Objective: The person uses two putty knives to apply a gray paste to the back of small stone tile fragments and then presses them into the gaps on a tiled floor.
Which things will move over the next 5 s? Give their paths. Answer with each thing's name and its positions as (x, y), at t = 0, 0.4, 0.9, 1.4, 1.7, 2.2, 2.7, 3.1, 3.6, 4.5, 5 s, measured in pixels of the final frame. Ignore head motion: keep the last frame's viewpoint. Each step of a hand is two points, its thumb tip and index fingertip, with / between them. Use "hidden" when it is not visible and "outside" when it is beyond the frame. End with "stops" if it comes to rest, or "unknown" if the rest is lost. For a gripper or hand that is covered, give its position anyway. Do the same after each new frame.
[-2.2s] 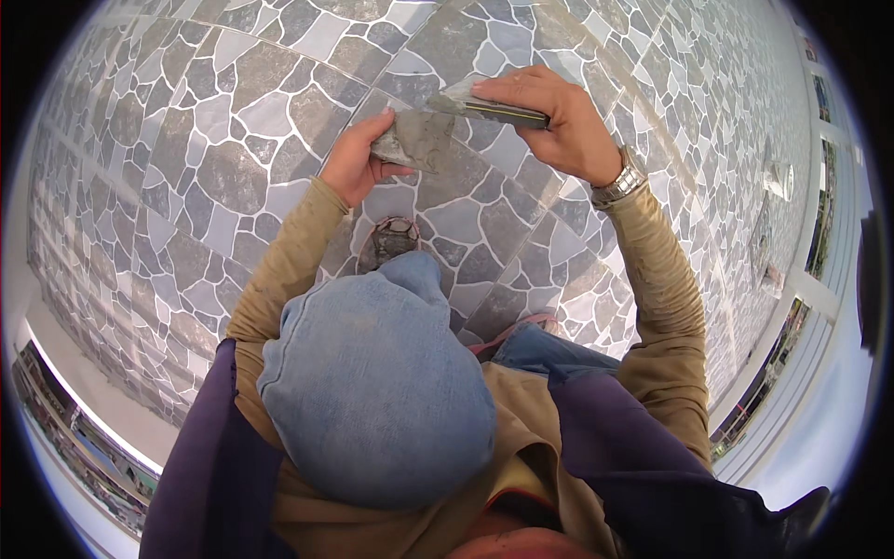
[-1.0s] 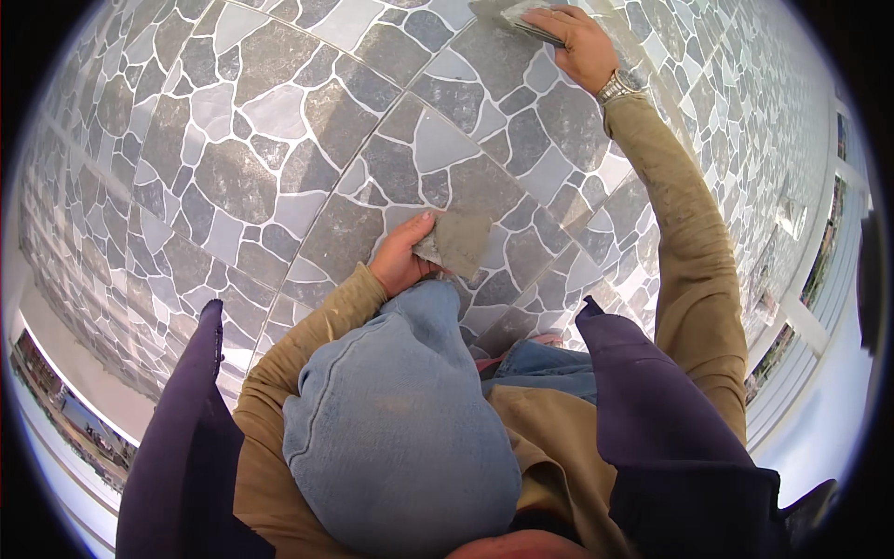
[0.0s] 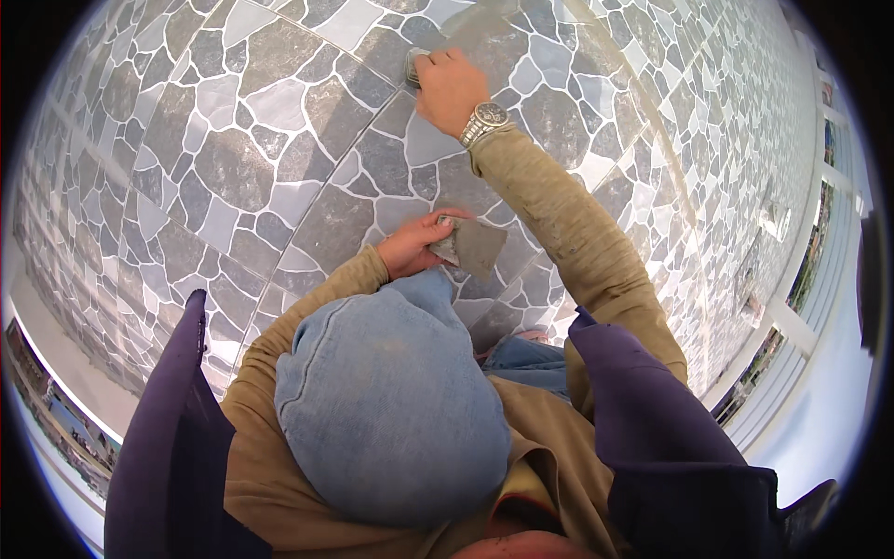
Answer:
small grout-covered putty knife: (469, 245) (466, 239) (465, 236) (471, 237) (363, 223) (235, 161) (393, 180) (362, 143) (292, 124) (582, 133) (582, 140)
wide dark-handled putty knife: (418, 68) (452, 58) (470, 28) (413, 78) (455, 86) (351, 139) (461, 175) (489, 151) (434, 81) (590, 197) (586, 185)
left hand: (447, 217)/(469, 216) (446, 210)/(469, 211) (446, 208)/(470, 208) (448, 210)/(470, 210) (330, 204)/(365, 195) (197, 177)/(220, 146) (353, 163)/(389, 160) (323, 137)/(365, 127) (243, 135)/(277, 113) (550, 137)/(559, 88) (554, 164)/(581, 114)
right hand: (431, 84)/(426, 65) (482, 82)/(452, 59) (475, 48)/(472, 29) (437, 99)/(404, 82) (477, 103)/(458, 79) (366, 149)/(361, 126) (468, 203)/(466, 166) (519, 182)/(499, 145) (424, 116)/(426, 99) (611, 215)/(590, 193) (611, 193)/(592, 177)

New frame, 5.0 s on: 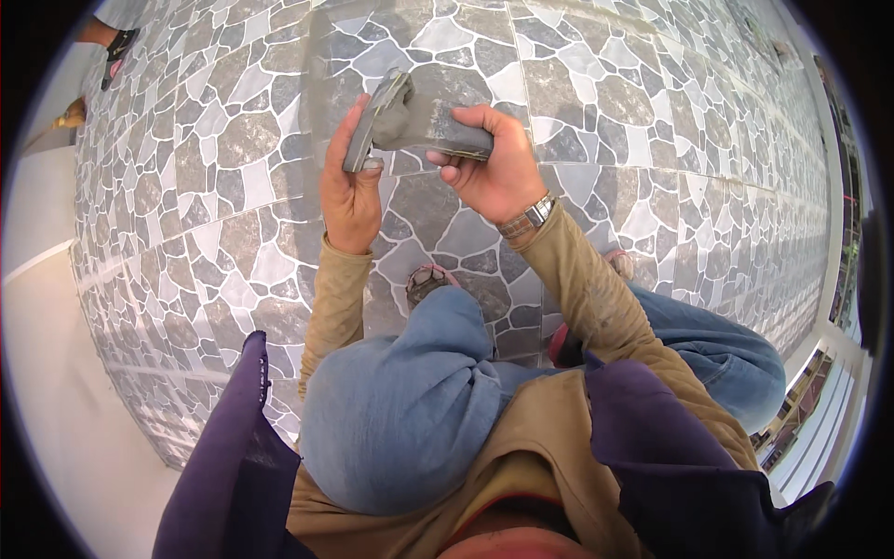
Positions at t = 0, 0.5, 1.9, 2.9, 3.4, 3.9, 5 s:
small grout-covered putty knife: (379, 119) (390, 128) outside (472, 68) (513, 110) (383, 107) (258, 302)
wide dark-handled putty knife: (444, 127) (522, 19) hidden (628, 37) (596, 95) (532, 8) (521, 50)
left hand: (381, 156)/(356, 108) (357, 147)/(365, 118) outside (424, 51)/(463, 51) (494, 77)/(506, 93) (345, 103)/(371, 107) (219, 321)/(240, 292)
right hand: (468, 108)/(444, 115) (564, 26)/(528, 14) unknown

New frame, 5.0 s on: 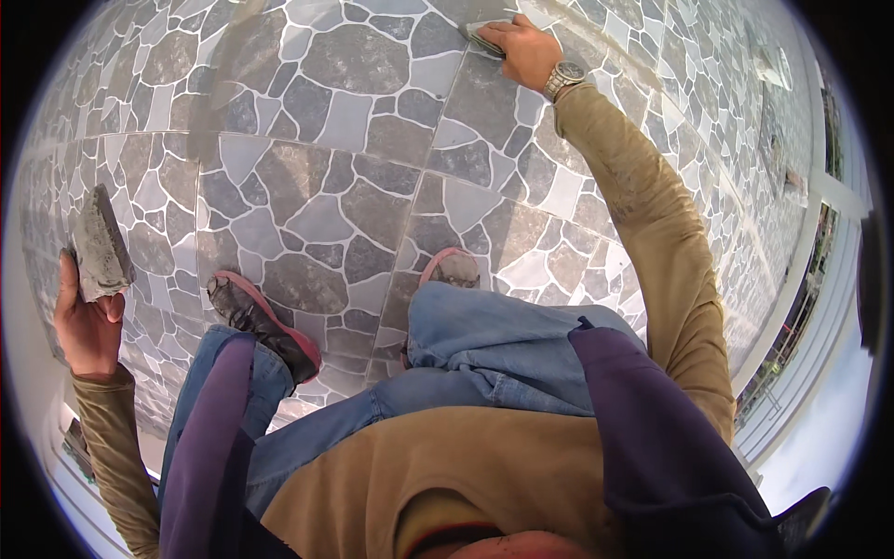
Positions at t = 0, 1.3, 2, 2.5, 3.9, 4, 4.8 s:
small grout-covered putty knife: (101, 245) (133, 207) (129, 196) (242, 178) (147, 176) (147, 177) (129, 199)
wide dark-handled putty knife: (483, 41) (454, 102) (415, 128) (359, 171) (455, 111) (453, 127) (472, 71)
left hand: (70, 258)/(89, 233) (90, 219)/(114, 197) (92, 215)/(117, 191) (198, 149)/(234, 153) (114, 185)/(139, 170) (113, 185)/(137, 170) (96, 218)/(118, 196)
right hand: (517, 56)/(484, 31) (484, 107)/(456, 87) (490, 43)/(482, 30) (418, 174)/(353, 165) (482, 124)/(450, 99) (481, 136)/(448, 113) (489, 82)/(475, 74)

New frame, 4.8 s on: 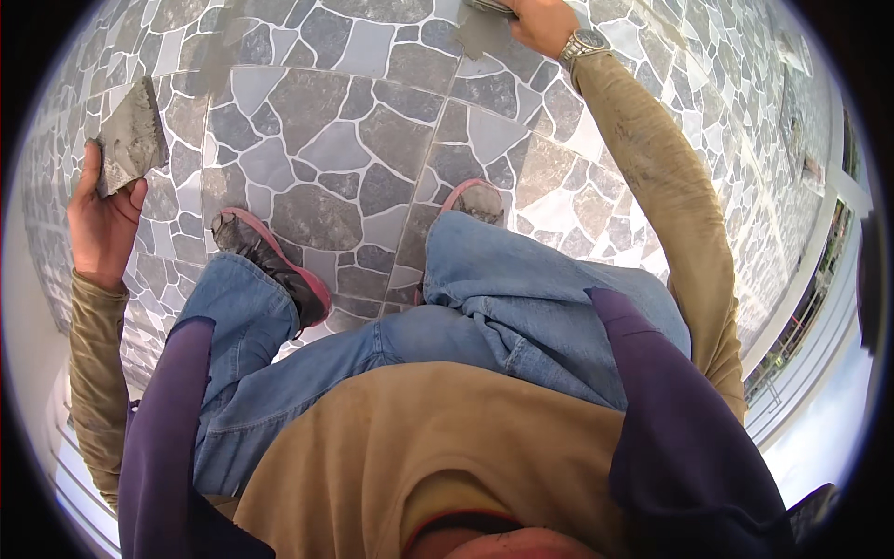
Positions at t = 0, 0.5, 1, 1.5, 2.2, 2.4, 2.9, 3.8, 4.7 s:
small grout-covered putty knife: (130, 137) (130, 130) (139, 137) outside (382, 17) (458, 135) (457, 183) (377, 171) (355, 235)
wide dark-handled putty knife: (490, 6) (464, 61) (487, 8) (498, 9) (508, 123) (571, 202) (491, 298) (435, 285) (423, 88)
left hand: (95, 159)/(118, 135) (91, 150)/(118, 130) (99, 156)/(126, 134) outside outside (436, 86)/(466, 116) (406, 133)/(455, 161) (375, 130)/(386, 149) (338, 202)/(361, 215)
right hand: (508, 16)/(494, 8) (499, 81)/(457, 64) (506, 27)/(490, 15) (511, 32)/(490, 6) (504, 159)/(506, 115) (536, 246)/(581, 198) (499, 332)/(517, 297) (448, 316)/(433, 282) (425, 117)/(424, 79)

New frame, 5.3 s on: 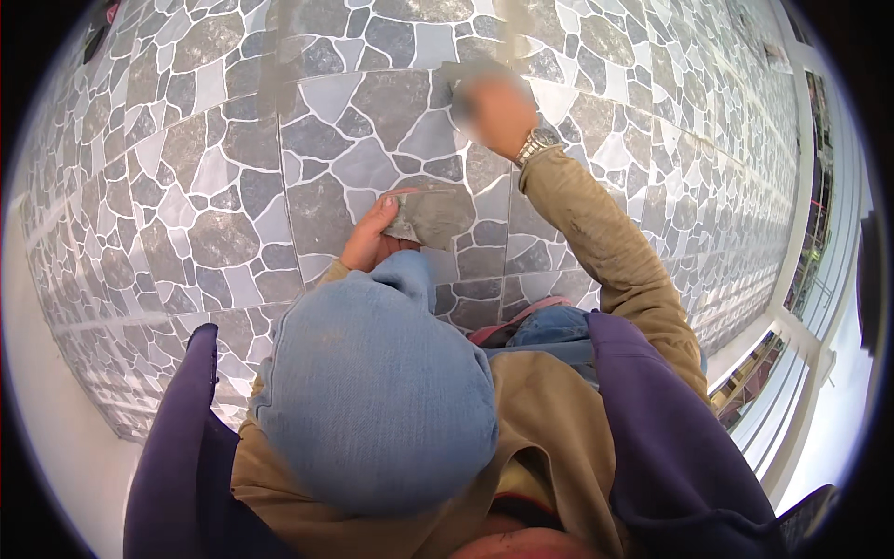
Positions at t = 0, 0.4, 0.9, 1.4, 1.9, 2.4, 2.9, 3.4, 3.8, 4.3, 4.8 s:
small grout-covered putty knife: (427, 217) (397, 211) (367, 213) (327, 219) (310, 207) (311, 201) (293, 224) (286, 209) (293, 191) (277, 214) (288, 175)
wide dark-handled putty knife: (460, 95) (417, 69) (427, 116) (389, 60) (389, 88) (497, 61) (292, 99) (365, 88) (501, 57) (268, 94) (367, 96)
left hand: (393, 194)/(419, 189) (355, 201)/(385, 187) (327, 211)/(363, 189) (295, 224)/(317, 200) (275, 214)/(297, 190) (275, 204)/(298, 180) (262, 231)/(280, 205) (252, 221)/(270, 194) (257, 203)/(278, 178) (246, 228)/(262, 201) (252, 185)/(273, 169)
right hand: (483, 104)/(481, 83) (421, 83)/(436, 72) (446, 124)/(441, 102) (396, 77)/(403, 65) (386, 113)/(380, 86) (488, 72)/(510, 68) (303, 117)/(306, 88) (366, 108)/(361, 82) (477, 70)/(494, 61) (273, 102)/(274, 92) (381, 122)/(346, 92)

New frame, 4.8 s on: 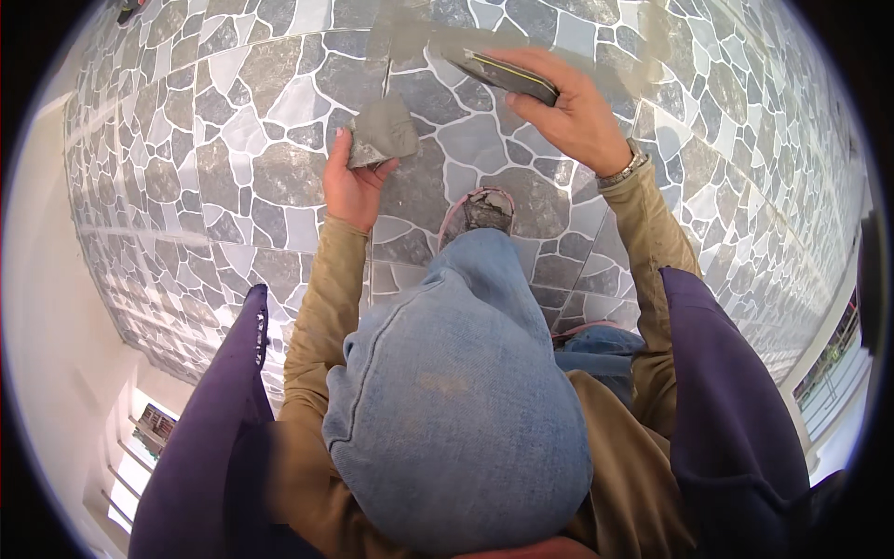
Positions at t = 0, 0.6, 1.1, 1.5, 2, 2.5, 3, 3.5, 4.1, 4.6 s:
small grout-covered putty knife: (381, 133) (263, 95) (379, 142) (471, 160) (440, 92) (418, 84) (457, 81) (451, 108) (435, 83) (406, 78)
wide dark-handled putty knife: (503, 75) (448, 36) (527, 51) (566, 39) (545, 95) (525, 54) (543, 80) (634, 112) (558, 96) (522, 74)
left hand: (338, 135)/(365, 122) (234, 114)/(252, 95) (335, 148)/(361, 131) (436, 151)/(467, 146) (396, 96)/(431, 81) (369, 87)/(404, 76) (410, 79)/(444, 70) (390, 111)/(430, 96) (394, 94)/(407, 64) (388, 99)/(382, 70)
right hand: (512, 108)/(481, 64) (460, 54)/(431, 49) (572, 68)/(523, 54) (587, 61)/(565, 34) (581, 116)/(546, 85) (543, 78)/(524, 42) (552, 107)/(530, 58) (657, 106)/(636, 97) (593, 84)/(570, 83) (552, 47)/(539, 56)

